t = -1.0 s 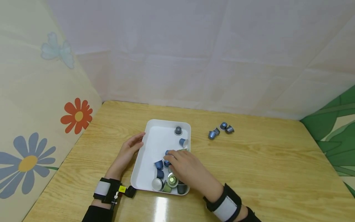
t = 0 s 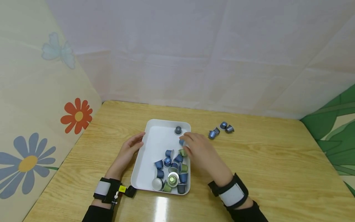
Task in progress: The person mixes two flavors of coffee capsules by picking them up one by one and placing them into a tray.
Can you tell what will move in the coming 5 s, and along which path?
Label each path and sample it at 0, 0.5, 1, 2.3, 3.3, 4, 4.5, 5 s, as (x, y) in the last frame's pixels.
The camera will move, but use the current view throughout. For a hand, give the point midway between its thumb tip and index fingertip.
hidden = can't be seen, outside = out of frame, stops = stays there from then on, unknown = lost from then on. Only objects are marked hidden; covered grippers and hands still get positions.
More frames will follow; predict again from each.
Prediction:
right hand: (189, 143) (199, 137) (207, 135) (214, 135) (215, 139) stops

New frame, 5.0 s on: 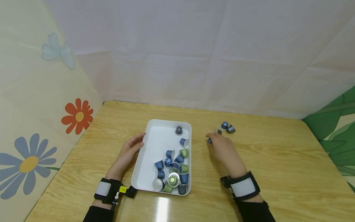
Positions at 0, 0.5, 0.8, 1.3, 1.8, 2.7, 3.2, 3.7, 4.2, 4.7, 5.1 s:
blue coffee capsule: (210, 141) (208, 141) (204, 142) (194, 145) hidden hidden hidden (164, 173) stops
right hand: (216, 140) (214, 140) (210, 141) (200, 145) (191, 150) (175, 170) (175, 170) (175, 170) (174, 166) (180, 160) (191, 149)

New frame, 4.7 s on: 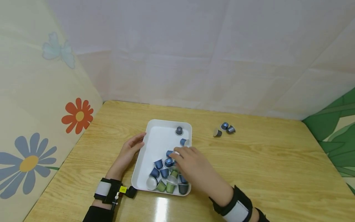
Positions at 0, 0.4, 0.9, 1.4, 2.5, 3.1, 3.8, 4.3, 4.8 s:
dark gray coffee capsule: (217, 133) (217, 133) (217, 133) (217, 133) (216, 135) (218, 136) (217, 141) (215, 142) (212, 141)
right hand: (181, 161) (192, 149) (202, 143) (211, 141) (224, 138) (224, 139) (224, 142) (222, 143) (219, 141)

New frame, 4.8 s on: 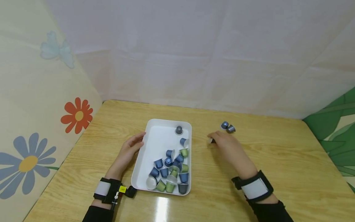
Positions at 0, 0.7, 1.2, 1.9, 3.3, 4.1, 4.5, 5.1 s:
dark gray coffee capsule: (211, 141) (198, 147) (191, 153) (185, 158) (173, 171) (174, 170) stops
right hand: (218, 141) (205, 147) (198, 153) (192, 159) (180, 170) (181, 170) (181, 172) (195, 164)

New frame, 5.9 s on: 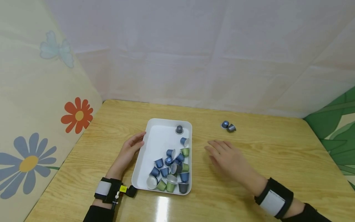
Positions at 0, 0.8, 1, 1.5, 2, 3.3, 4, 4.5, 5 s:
dark gray coffee capsule: (231, 128) (231, 128) (231, 128) (231, 128) (231, 128) (232, 130) (226, 133) (210, 137) (205, 142)
right hand: (214, 151) (232, 132) (236, 129) (239, 128) (237, 128) (239, 131) (233, 135) (217, 139) (211, 143)

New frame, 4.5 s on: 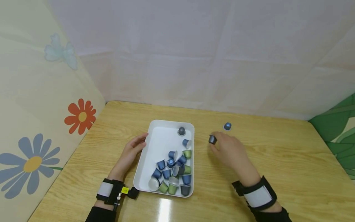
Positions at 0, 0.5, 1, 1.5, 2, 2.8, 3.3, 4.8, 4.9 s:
dark gray coffee capsule: (212, 139) (207, 144) (194, 154) (180, 167) (170, 170) stops
right hand: (219, 141) (213, 145) (199, 155) (186, 168) (181, 173) (181, 172) (191, 163) (222, 130) (225, 129)

